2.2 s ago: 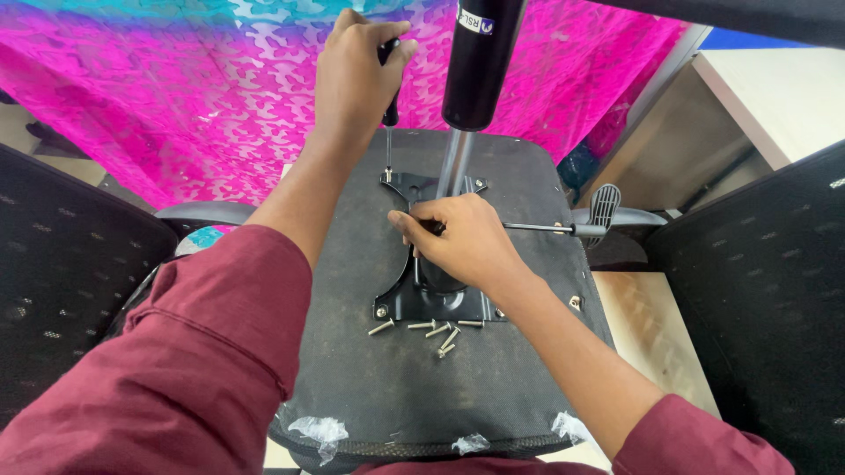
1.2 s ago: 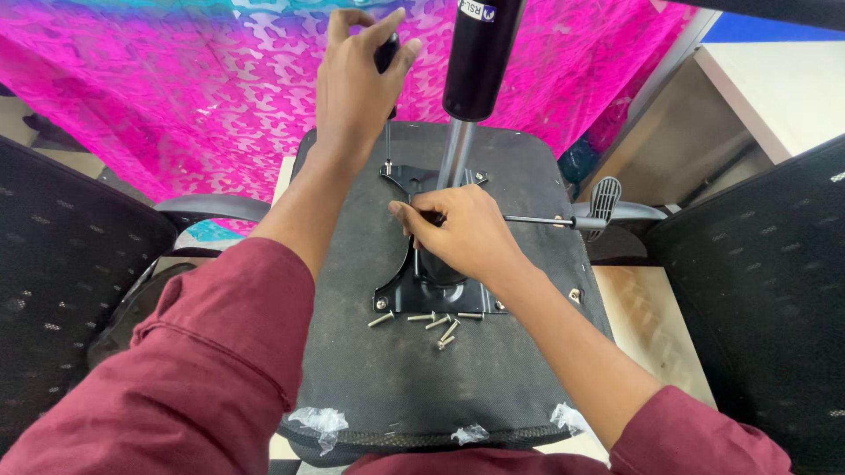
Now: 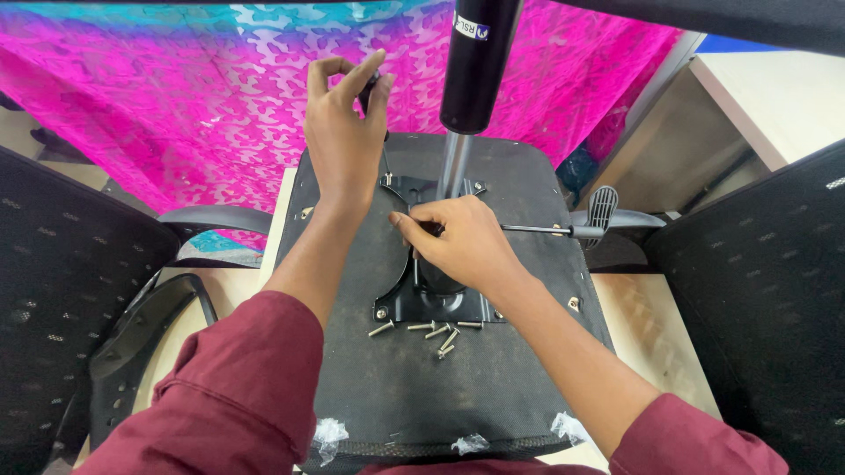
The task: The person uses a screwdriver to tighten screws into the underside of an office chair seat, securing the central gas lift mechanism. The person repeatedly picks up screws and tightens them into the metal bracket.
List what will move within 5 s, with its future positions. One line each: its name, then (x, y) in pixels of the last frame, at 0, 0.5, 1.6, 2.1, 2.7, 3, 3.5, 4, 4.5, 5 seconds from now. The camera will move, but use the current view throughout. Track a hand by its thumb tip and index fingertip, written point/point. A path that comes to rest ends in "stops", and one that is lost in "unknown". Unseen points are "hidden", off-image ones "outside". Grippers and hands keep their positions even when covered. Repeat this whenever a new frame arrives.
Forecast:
left hand: (384, 81)/(376, 52) (373, 73)/(366, 35) (389, 58)/(381, 26) (386, 68)/(378, 40) (387, 60)/(385, 28) (390, 59)/(388, 22) (398, 63)/(391, 39) (388, 59)/(381, 32) (393, 56)/(389, 29) (409, 61)/(399, 40)

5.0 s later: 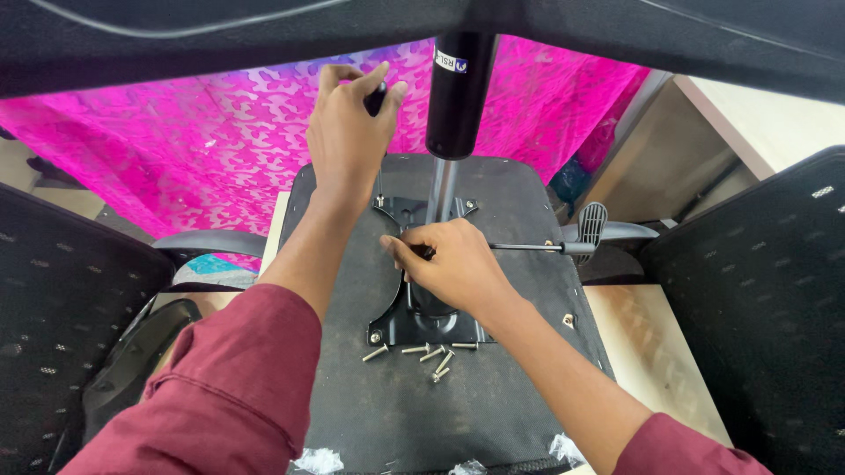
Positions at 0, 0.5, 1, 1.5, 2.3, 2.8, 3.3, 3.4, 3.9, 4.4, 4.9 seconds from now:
left hand: (391, 90)/(381, 71) (396, 92)/(387, 78) (381, 83)/(383, 58) (389, 90)/(377, 69) (385, 93)/(376, 72) (382, 82)/(380, 55) (387, 92)/(375, 68) (385, 93)/(374, 74) (368, 84)/(366, 65) (379, 92)/(369, 70) (368, 90)/(353, 71)

